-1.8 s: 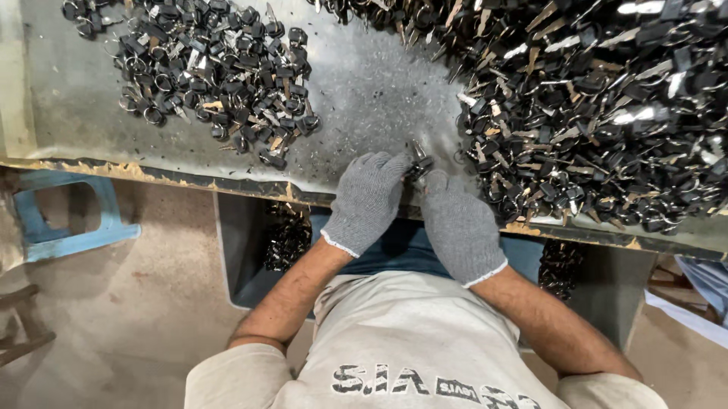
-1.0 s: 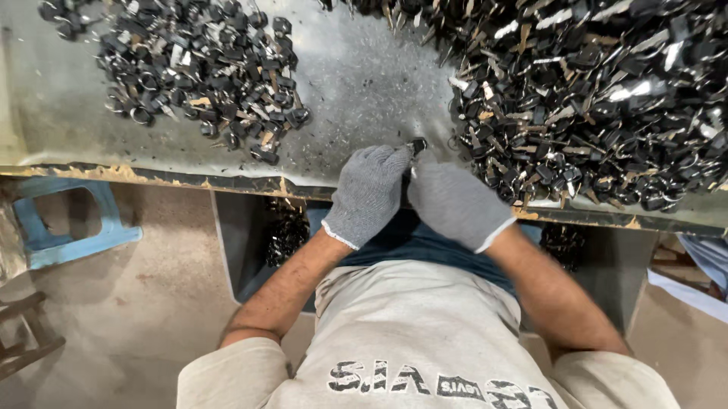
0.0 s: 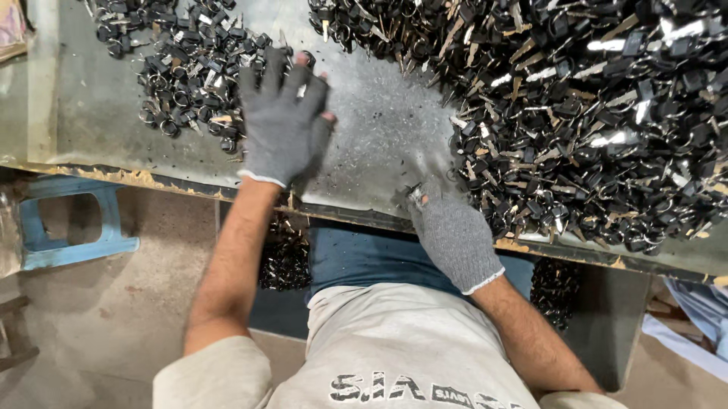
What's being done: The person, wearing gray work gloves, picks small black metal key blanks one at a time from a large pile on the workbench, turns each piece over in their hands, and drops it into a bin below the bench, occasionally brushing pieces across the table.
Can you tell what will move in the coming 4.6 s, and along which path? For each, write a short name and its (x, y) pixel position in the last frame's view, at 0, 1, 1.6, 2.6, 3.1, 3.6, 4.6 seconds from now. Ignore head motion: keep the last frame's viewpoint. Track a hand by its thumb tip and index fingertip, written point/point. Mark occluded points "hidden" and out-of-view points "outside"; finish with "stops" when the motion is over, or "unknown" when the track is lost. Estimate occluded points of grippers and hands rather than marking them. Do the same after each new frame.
small pile of black-headed keys: (205, 74) (168, 36) outside (160, 13) hidden hidden (99, 11)
small metal trimming tool: (415, 194) (411, 200) (419, 206) (434, 209) (446, 216) (446, 220) (429, 208)
left hand: (326, 119)/(317, 84) (276, 103)/(173, 87) (250, 42)/(162, 12) (173, 63)/(83, 52) unknown
right hand: (414, 212)/(429, 189) (407, 209)/(414, 171) (415, 218)/(427, 180) (422, 213)/(438, 199) (431, 214)/(449, 201) (431, 216)/(445, 219) (417, 210)/(433, 198)

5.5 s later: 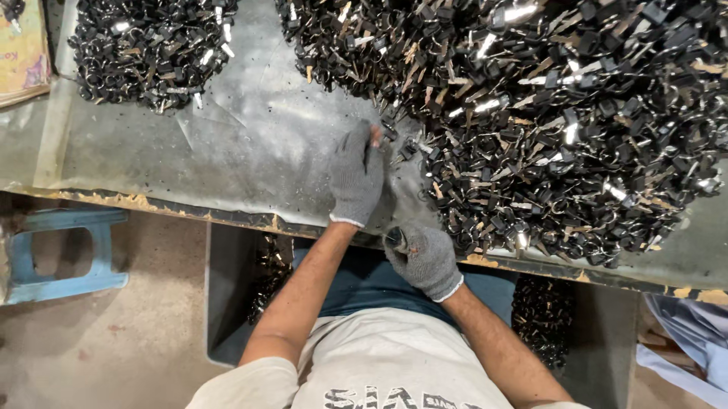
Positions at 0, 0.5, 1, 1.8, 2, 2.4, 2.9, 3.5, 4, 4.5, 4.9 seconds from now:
small metal trimming tool: (396, 237) (402, 237) (407, 213) (408, 213) (408, 212) (396, 205) (395, 208) (394, 212) (386, 224) (382, 228) (378, 231)
black-headed keys on a ring: hidden (398, 185) (396, 197) (393, 191) (391, 192) (386, 194) (384, 193) (383, 191) (388, 204) (386, 201) (379, 197)
left hand: (381, 146)/(377, 130) (389, 200)/(389, 171) (381, 209)/(388, 189) (377, 210)/(379, 199) (373, 212)/(376, 197) (376, 215)/(379, 201) (368, 221)/(376, 201) (373, 217)/(373, 204) (370, 222)/(380, 202) (373, 218)/(374, 203) (369, 201)/(371, 181)
right hand: (386, 243)/(394, 230) (397, 251)/(409, 247) (404, 229)/(419, 225) (407, 225)/(413, 205) (401, 227)/(404, 220) (398, 220)/(407, 190) (404, 233)/(403, 210) (400, 221)/(409, 193) (397, 232)/(404, 228) (397, 222)/(410, 212) (383, 243)/(391, 237)

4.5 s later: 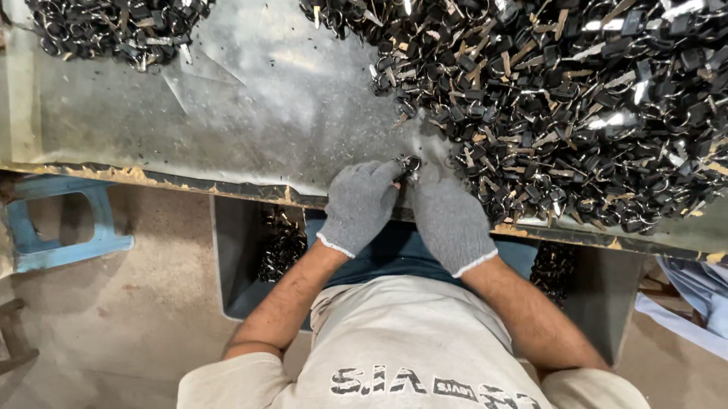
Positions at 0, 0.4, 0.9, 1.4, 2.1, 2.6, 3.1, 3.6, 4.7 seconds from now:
small metal trimming tool: (402, 194) (398, 198) (410, 176) (410, 173) (420, 179) (419, 172) (406, 172) (406, 175) (419, 177)
black-headed keys on a ring: (409, 166) (402, 162) (405, 160) (407, 161) (202, 90) stops
black-headed keys on a ring: hidden hidden hidden hidden (395, 166) (398, 164) (407, 150) (406, 148) (408, 174)
left hand: (394, 185)/(396, 169) (391, 167)/(393, 145) (391, 181)/(394, 162) (391, 182)/(395, 162) (393, 176)/(388, 153) (390, 180)/(392, 157) (389, 180)/(398, 162) (391, 178)/(397, 162) (398, 186)/(400, 172)
right hand: (420, 188)/(434, 176) (404, 210)/(412, 203) (414, 186)/(423, 175) (415, 187)/(425, 177) (418, 194)/(425, 172) (417, 190)/(431, 183) (404, 192)/(409, 188) (406, 189)/(415, 189) (427, 187)/(438, 178)

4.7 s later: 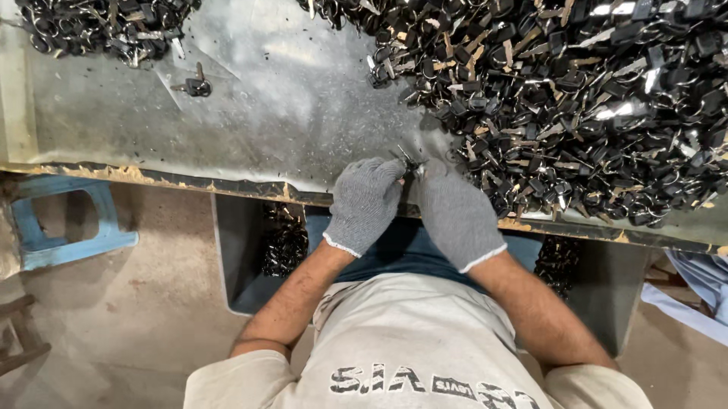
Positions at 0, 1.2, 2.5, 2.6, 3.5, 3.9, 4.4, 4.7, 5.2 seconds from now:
small metal trimming tool: (420, 170) (409, 188) hidden hidden (418, 172) (416, 167) (416, 182) (410, 189) (416, 168)
black-headed keys on a ring: (408, 168) (400, 153) (408, 151) (410, 150) (409, 160) (233, 83) (181, 52) stops
left hand: (399, 181)/(400, 166) (387, 149)/(394, 117) (386, 171)/(395, 149) (387, 173)/(399, 152) (399, 182)/(393, 177) (363, 106)/(350, 79) (405, 168)/(401, 143) (394, 160)/(401, 127) (396, 171)/(398, 150)
right hand: (428, 181)/(440, 171) (413, 205)/(424, 195) (419, 181)/(424, 164) (414, 181)/(422, 174) (422, 186)/(432, 166) (416, 183)/(427, 160) (418, 203)/(427, 177) (414, 201)/(423, 190) (411, 182)/(420, 162)

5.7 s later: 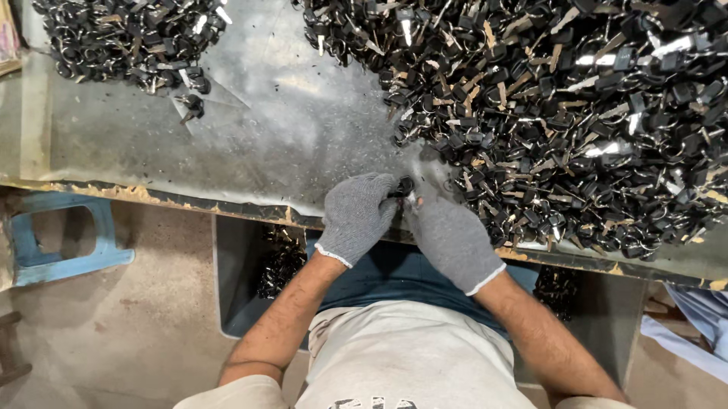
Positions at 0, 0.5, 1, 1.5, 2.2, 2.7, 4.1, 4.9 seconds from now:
small metal trimming tool: (411, 199) (414, 207) (416, 199) (413, 203) (409, 209) (418, 199) (407, 202) (426, 188)
left hand: (392, 202)/(394, 186) (394, 200)/(393, 187) (394, 202)/(396, 187) (390, 208)/(401, 192) (388, 204)/(391, 188) (390, 209)/(394, 188) (389, 205)/(385, 194) (393, 205)/(385, 203)
right hand: (409, 214)/(423, 204) (429, 209)/(427, 183) (423, 209)/(432, 190) (416, 213)/(424, 214) (421, 218)/(426, 208) (410, 212)/(418, 207) (412, 214)/(419, 196) (420, 211)/(421, 192)

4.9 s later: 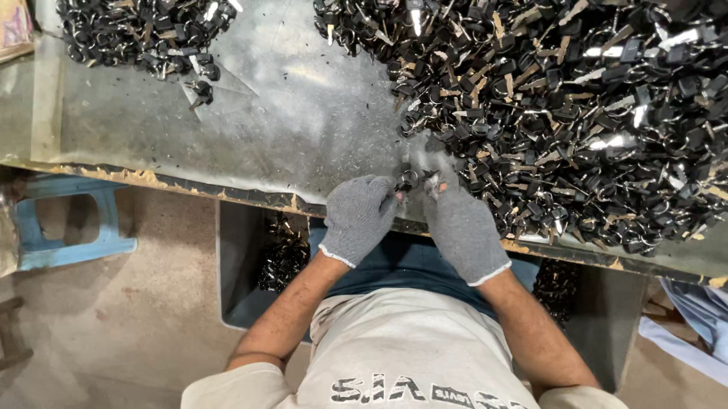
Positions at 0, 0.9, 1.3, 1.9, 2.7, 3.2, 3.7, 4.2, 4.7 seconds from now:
small metal trimming tool: (431, 181) (422, 195) (424, 185) hidden hidden (426, 178) (412, 195) (416, 190) (409, 210)
black-headed keys on a ring: hidden (393, 133) (411, 166) (414, 163) (416, 172) (416, 166) (415, 168) (419, 177) (415, 193)
left hand: (398, 197)/(390, 194) (389, 141)/(390, 115) (403, 171)/(402, 148) (396, 190)/(401, 170) (395, 188)/(403, 168) (397, 188)/(399, 169) (393, 193)/(401, 175) (398, 198)/(402, 182) (405, 190)/(417, 173)
right hand: (424, 203)/(426, 185) (415, 210)/(429, 159) (421, 203)/(433, 183) (422, 195)/(430, 182) (423, 202)/(427, 178) (419, 195)/(429, 191) (423, 207)/(431, 197) (421, 202)/(435, 179) (421, 214)/(426, 198)

